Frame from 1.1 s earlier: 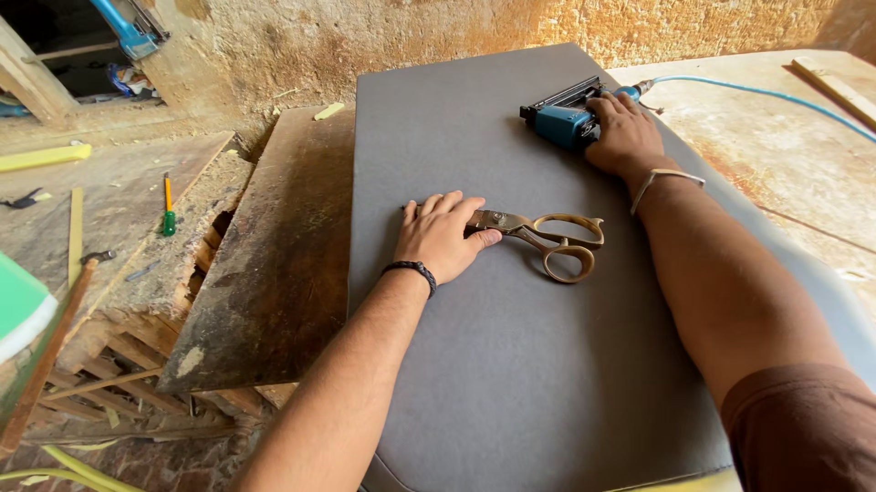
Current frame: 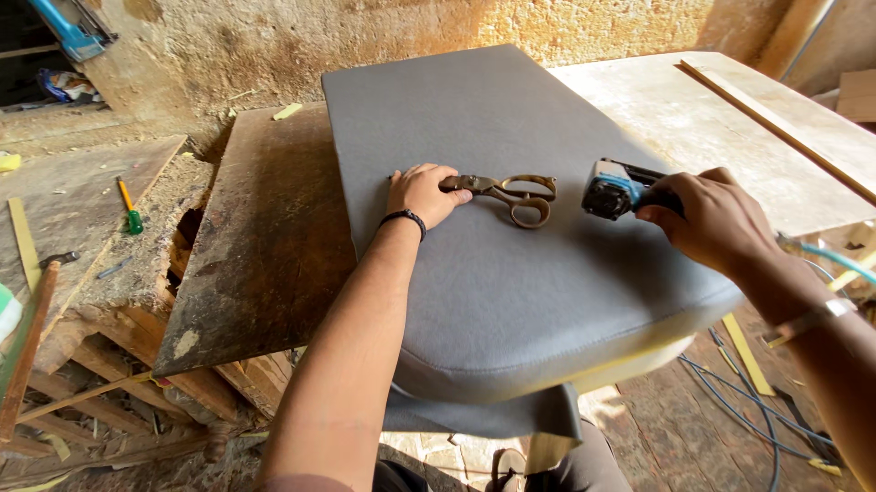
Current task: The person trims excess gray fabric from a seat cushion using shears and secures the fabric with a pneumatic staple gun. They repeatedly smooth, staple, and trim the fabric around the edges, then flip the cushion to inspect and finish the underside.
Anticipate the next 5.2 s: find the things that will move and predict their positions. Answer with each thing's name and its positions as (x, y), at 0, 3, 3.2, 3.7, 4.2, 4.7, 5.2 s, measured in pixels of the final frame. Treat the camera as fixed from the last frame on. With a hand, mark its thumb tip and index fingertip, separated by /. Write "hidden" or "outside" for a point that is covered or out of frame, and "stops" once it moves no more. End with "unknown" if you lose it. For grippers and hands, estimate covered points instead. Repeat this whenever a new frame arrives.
blue pneumatic staple gun: (643, 195) (587, 238) stops
gray fabric-covered seat cushion: (506, 219) (583, 258) (583, 258) (566, 242) (571, 250) (561, 239) (569, 265)
right hand: (642, 213)/(652, 199) (598, 429)/(616, 377) (563, 399)/(563, 362) (559, 386)/(560, 382) (544, 392)/(547, 366) (545, 375)/(540, 350) (549, 373)/(550, 362)

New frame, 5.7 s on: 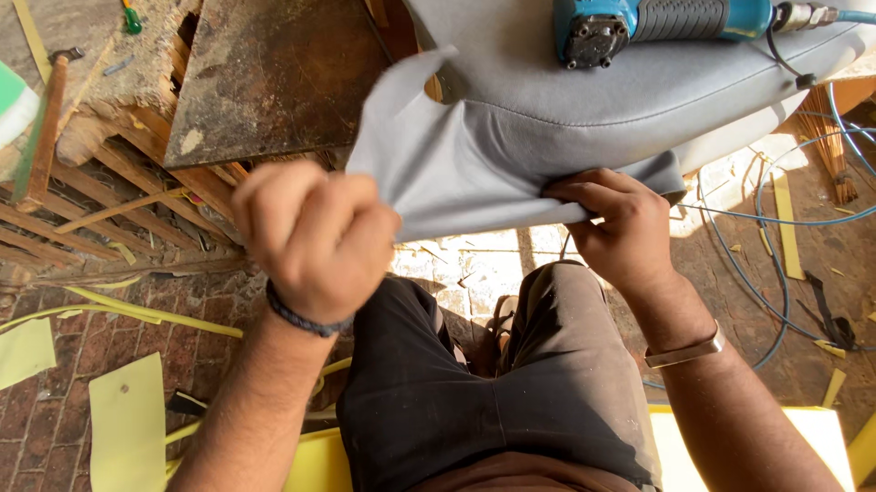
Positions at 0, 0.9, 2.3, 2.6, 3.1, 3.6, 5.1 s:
blue pneumatic staple gun: (653, 22) (653, 22) (645, 21) (631, 196) (527, 264) (537, 264) (629, 250)
gray fabric-covered seat cushion: (616, 82) (619, 88) (595, 17) (598, 43) (599, 70) (600, 79) (595, 103)
left hand: (370, 184)/(369, 200) (529, 148)/(544, 145) (496, 205)/(518, 196) (500, 207)/(520, 197) (497, 209)/(505, 206) (489, 207)/(508, 207) (541, 231)/(566, 227)
right hand: (567, 207)/(549, 189) (561, 242)/(574, 208) (652, 60)/outside (627, 218)/(621, 148) (528, 300)/(545, 240) (524, 293)/(555, 244) (588, 271)/(599, 257)

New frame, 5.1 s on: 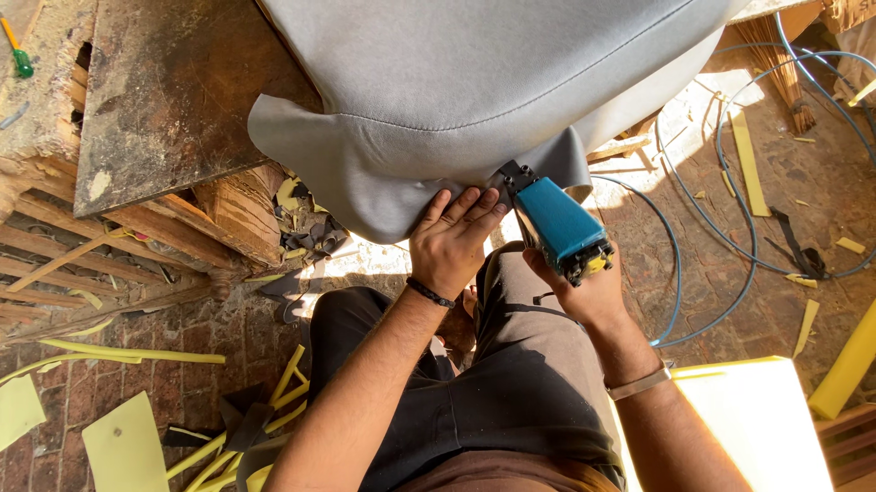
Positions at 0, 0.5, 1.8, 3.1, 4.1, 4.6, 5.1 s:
blue pneumatic staple gun: (556, 228) (571, 239) (517, 295) (628, 272) (534, 228) (563, 219) (590, 209)
left hand: (478, 215)/(502, 207) (485, 252)/(492, 235) (483, 356)/(478, 314) (487, 250)/(493, 241) (484, 195)/(484, 196) (487, 201)/(491, 185) (523, 226)/(528, 173)
right hand: (525, 254)/(537, 236) (538, 279)/(537, 244) (562, 297)/(547, 307) (573, 312)/(559, 265) (515, 261)/(526, 254) (533, 253)/(541, 238) (558, 247)/(571, 212)

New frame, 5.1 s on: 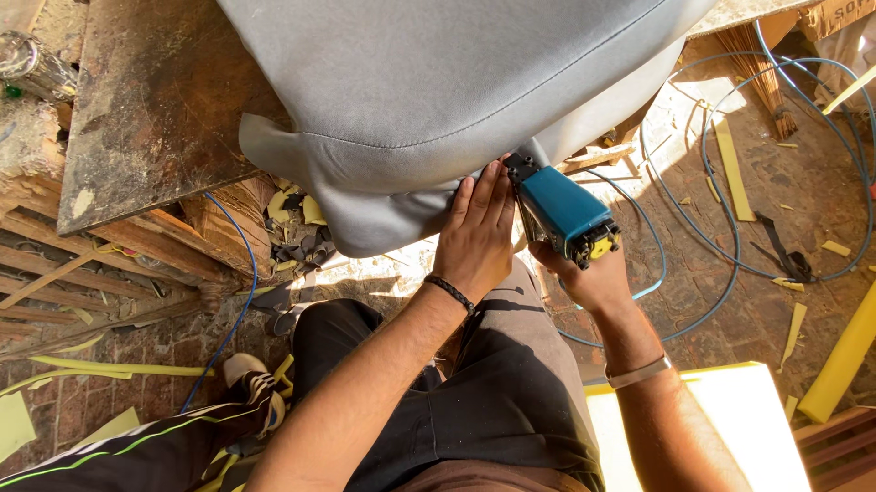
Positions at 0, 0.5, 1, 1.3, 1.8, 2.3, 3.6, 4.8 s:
blue pneumatic staple gun: (560, 212) (553, 204) (577, 197) (607, 181) outside outside outside outside
large brass-handled shears: hidden hidden hidden outside outside outside (628, 123) (564, 117)
gray fabric-covered seat cushion: (458, 75) (459, 72) (453, 67) (452, 40) outside outside (435, 3) (454, 40)
left hand: (503, 230)/(505, 178) (492, 249)/(494, 226) (495, 254)/(494, 239) (499, 252)/(502, 241) (455, 252)/(468, 240) (429, 132)/(419, 85) (279, 144)/(277, 128) (462, 186)/(468, 204)
right hand: (536, 249)/(547, 215) (533, 243)/(542, 211) (553, 235)/(564, 203) (573, 215)/(598, 151) (488, 32)/outside (486, 10)/outside (665, 184)/(689, 153) (622, 152)/(644, 128)

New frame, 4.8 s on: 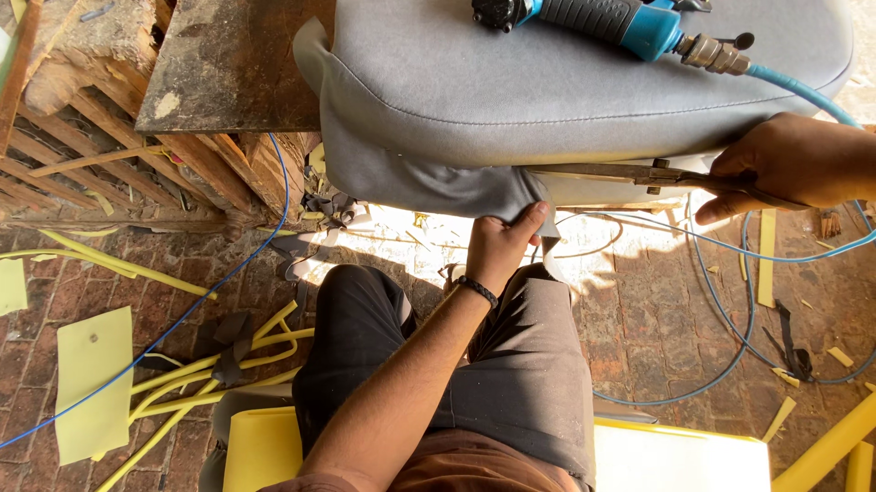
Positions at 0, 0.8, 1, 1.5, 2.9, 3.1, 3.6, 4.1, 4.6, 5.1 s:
large brass-handled shears: (660, 176) (643, 182) (643, 184) (635, 192) (617, 193) (590, 198) (524, 220) (513, 215) (506, 232) (526, 57)
gray fabric-covered seat cushion: (575, 68) (580, 71) (583, 68) (583, 71) (584, 58) (588, 53) (587, 49) (588, 60) (589, 63) outside
left hand: (542, 211)/(540, 229) (531, 218)/(527, 236) (521, 216)/(518, 231) (525, 219)/(522, 234) (533, 229)/(528, 249) (534, 241)/(528, 254) (521, 264)/(512, 268) (511, 271)/(497, 284) (465, 272)/(459, 276) (393, 87)/(356, 36)
right hand: (706, 226)/(732, 209) (684, 229)/(702, 209) (683, 232)/(702, 216) (679, 234)/(702, 226) (652, 240)/(675, 229) (621, 242)/(645, 235) (537, 266)/(576, 275) (524, 266)/(566, 282) (518, 288)/(562, 306) (514, 147)/(539, 170)

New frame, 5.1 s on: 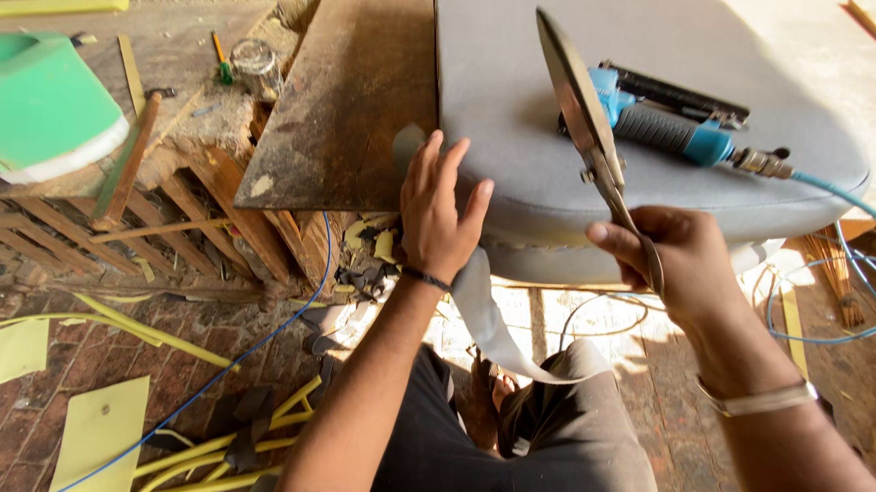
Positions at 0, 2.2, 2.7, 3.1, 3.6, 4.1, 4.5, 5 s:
large brass-handled shears: (602, 167) (664, 147) (665, 147) (668, 141) (676, 132) (666, 125) (712, 110) (712, 110)
gray fabric-covered seat cushion: (630, 102) (705, 145) (705, 145) (705, 145) (684, 135) (676, 132) (653, 109) (659, 71)
right hand: (594, 235)/(612, 255) (652, 185)/(674, 176) (652, 186)/(674, 179) (653, 181)/(679, 171) (686, 170)/(694, 157) (680, 177)/(671, 166) (656, 251)/(686, 216) outside

